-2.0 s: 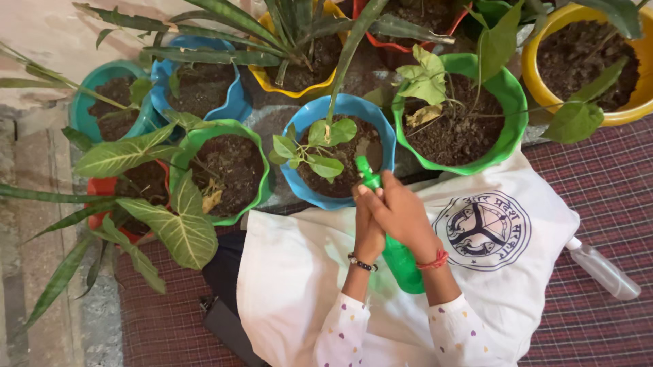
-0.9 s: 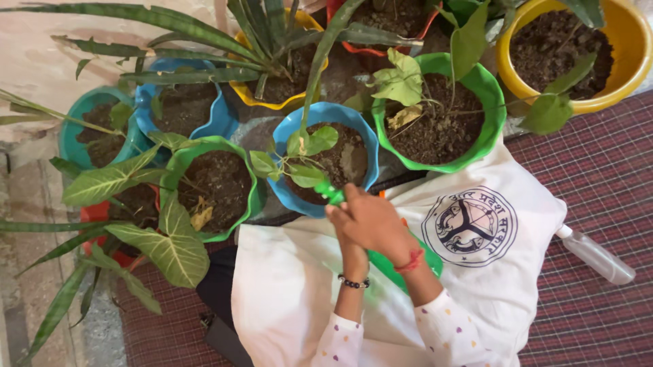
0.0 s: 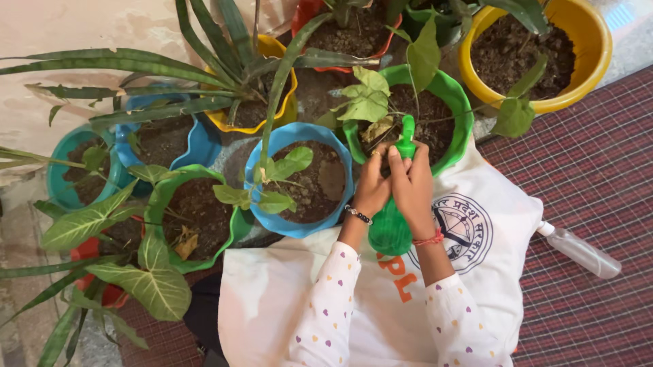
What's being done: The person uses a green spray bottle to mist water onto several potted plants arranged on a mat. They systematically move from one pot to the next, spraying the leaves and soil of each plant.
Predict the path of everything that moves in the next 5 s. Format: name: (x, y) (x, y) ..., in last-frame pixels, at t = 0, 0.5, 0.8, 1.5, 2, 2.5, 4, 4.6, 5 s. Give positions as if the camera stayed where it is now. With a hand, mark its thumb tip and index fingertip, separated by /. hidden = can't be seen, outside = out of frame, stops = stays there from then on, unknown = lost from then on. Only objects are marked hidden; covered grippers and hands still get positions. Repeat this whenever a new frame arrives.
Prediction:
green spray bottle: (396, 199) (405, 198) (406, 203) (390, 220) (399, 178) (402, 202) (454, 166) (481, 123) (488, 143)
left hand: (407, 162)/(401, 150) (424, 163)/(417, 148) (430, 175)/(429, 150) (407, 186)/(393, 166) (388, 146)/(389, 114) (391, 125)/(391, 116) (435, 106)/(439, 91) (465, 52)/(471, 43) (471, 58)/(468, 51)
right hand: (394, 151)/(405, 145) (411, 149)/(422, 147) (418, 160)/(431, 153) (392, 174)/(394, 171) (403, 121)/(393, 122) (406, 147)/(393, 149) (483, 101)/(455, 102) (527, 50)/(496, 61) (522, 75)/(491, 83)

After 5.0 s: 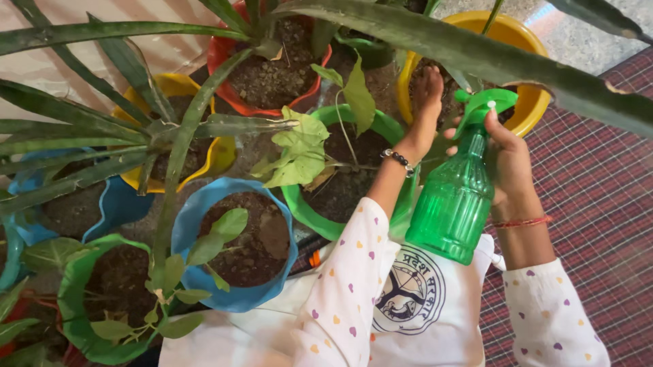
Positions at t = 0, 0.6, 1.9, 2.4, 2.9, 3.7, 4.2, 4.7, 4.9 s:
green spray bottle: (460, 183) (500, 156) (518, 173) (507, 178) (489, 219) (384, 255) (396, 260) (414, 265) (417, 249)
left hand: (435, 82)/(430, 68) (463, 94)/(450, 67) (464, 90)/(448, 64) (473, 86)/(462, 70) (389, 179)/(398, 141) (342, 182)/(340, 166) (342, 177)/(358, 173) (345, 177)/(333, 153) (345, 176)/(333, 151)
right hand: (493, 108)/(459, 115) (543, 80)/(512, 78) (529, 106)/(508, 113) (505, 110)/(488, 114) (440, 186)/(464, 145) (349, 198)/(349, 199) (356, 207)/(359, 210) (380, 199)/(388, 208) (401, 179)/(402, 191)

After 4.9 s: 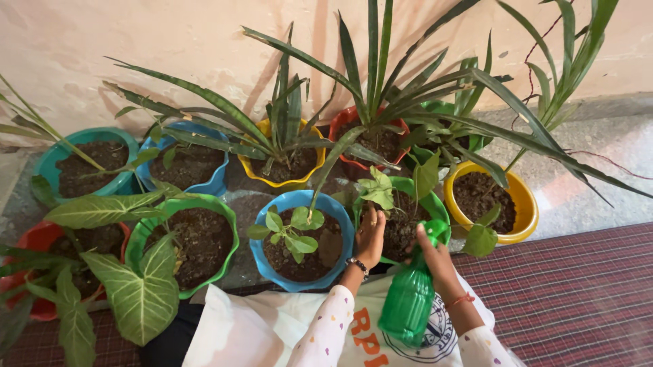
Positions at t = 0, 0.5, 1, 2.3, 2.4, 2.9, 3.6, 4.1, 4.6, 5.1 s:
green spray bottle: (415, 285) (414, 257) (422, 281) (424, 279) (421, 278) (418, 282) (426, 290) (413, 253) (450, 252) (444, 290)
left hand: (381, 214)/(369, 201) (381, 211)/(367, 198) (381, 212)/(369, 199) (394, 211)/(370, 200) (393, 212)/(369, 199) (388, 209)/(366, 197) (389, 210)/(363, 197) (378, 210)/(361, 197) (385, 212)/(369, 199) (394, 226)/(375, 206)
right hand: (421, 227)/(414, 240) (420, 203)/(412, 220) (427, 222)/(421, 236) (423, 220)/(416, 231) (416, 219)/(409, 231) (401, 223)/(396, 238) (436, 222)/(416, 236) (400, 197)/(403, 211) (444, 193)/(441, 212) (443, 224)/(427, 242)

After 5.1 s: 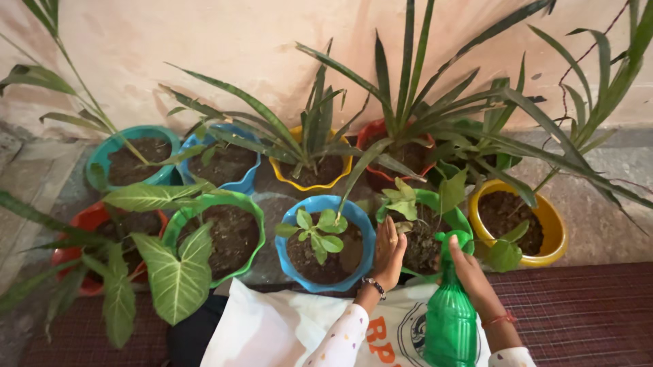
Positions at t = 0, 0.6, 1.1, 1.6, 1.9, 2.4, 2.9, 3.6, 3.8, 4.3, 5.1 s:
green spray bottle: (451, 304) (385, 274) (389, 273) (399, 311) (385, 322) (346, 300) (366, 310) (388, 298) (381, 316) (293, 280) (275, 254)
left hand: (405, 236)/(388, 216) (311, 254)/(303, 249) (303, 241)/(283, 228) (311, 242)/(293, 229) (308, 241)/(290, 228) (303, 244)/(284, 227) (302, 243)/(285, 227) (303, 242)/(285, 227) (303, 240)/(286, 225) (249, 226)/(230, 215) (243, 229)/(237, 223)
right hand: (454, 238)/(437, 255) (360, 219)/(354, 233) (360, 222)/(365, 235) (369, 259)/(377, 268) (347, 276)/(360, 284) (300, 260)/(313, 252) (322, 275)/(338, 268) (362, 246)/(367, 259) (349, 265)/(359, 279) (258, 234)/(261, 247) (234, 207)/(246, 225)

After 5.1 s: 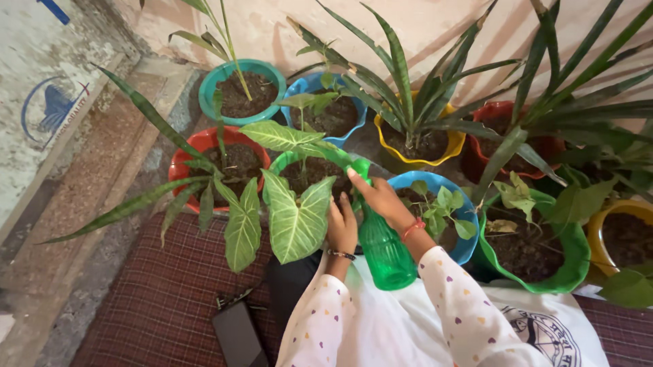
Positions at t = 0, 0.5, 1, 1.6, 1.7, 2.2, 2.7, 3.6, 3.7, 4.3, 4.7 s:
green spray bottle: (380, 230) (382, 255) (381, 256) (368, 235) (369, 236) (411, 283) (417, 285) (462, 261) (459, 256) (477, 290) (443, 313)
left hand: (345, 196)/(336, 189) (340, 202)/(332, 195) (325, 206)/(314, 202) (320, 209)/(312, 204) (331, 207)/(319, 198) (382, 227)/(388, 213) (396, 235)/(390, 202) (403, 245)/(386, 207) stops
right hand: (351, 173)/(352, 193) (347, 200)/(344, 223) (336, 210)/(340, 225) (341, 182)/(343, 199) (347, 180)/(349, 197) (382, 234)/(393, 228) (397, 235)/(406, 242) (460, 199)/(450, 207) (453, 195)/(439, 207) (461, 230)/(460, 248) (431, 253)/(419, 264)

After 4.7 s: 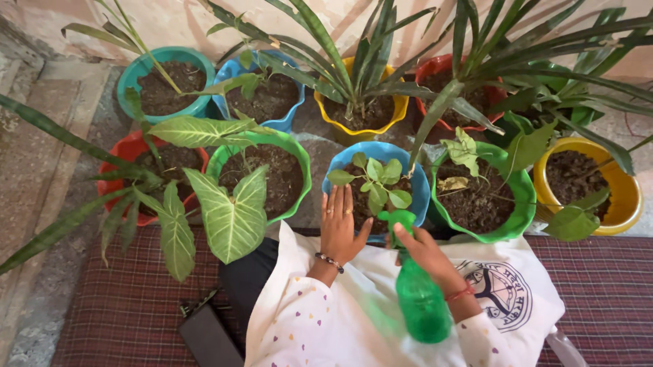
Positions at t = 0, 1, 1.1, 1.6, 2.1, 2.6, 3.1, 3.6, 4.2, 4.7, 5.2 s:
green spray bottle: (416, 280) (472, 248) (468, 247) (462, 267) (473, 281) (499, 257) (496, 232) (494, 240) (475, 269) (489, 255) (497, 239)
left hand: (371, 219)/(346, 185) (455, 199)/(449, 179) (454, 202)/(445, 175) (460, 209)/(445, 176) (461, 210)/(444, 176) (461, 210)/(444, 176) (465, 211)/(446, 176) (460, 218)/(447, 181) (462, 223)/(452, 183) (498, 227)/(491, 192) (513, 209)/(494, 179)
right hand: (397, 225)/(389, 236) (482, 193)/(467, 201) (474, 188)/(461, 199) (474, 208)/(453, 220) (507, 224)/(481, 232) (539, 199)/(509, 209) (515, 168)/(487, 182) (527, 183)/(502, 197) (495, 206)/(467, 218) (503, 195)/(486, 199) (515, 187)/(499, 182)

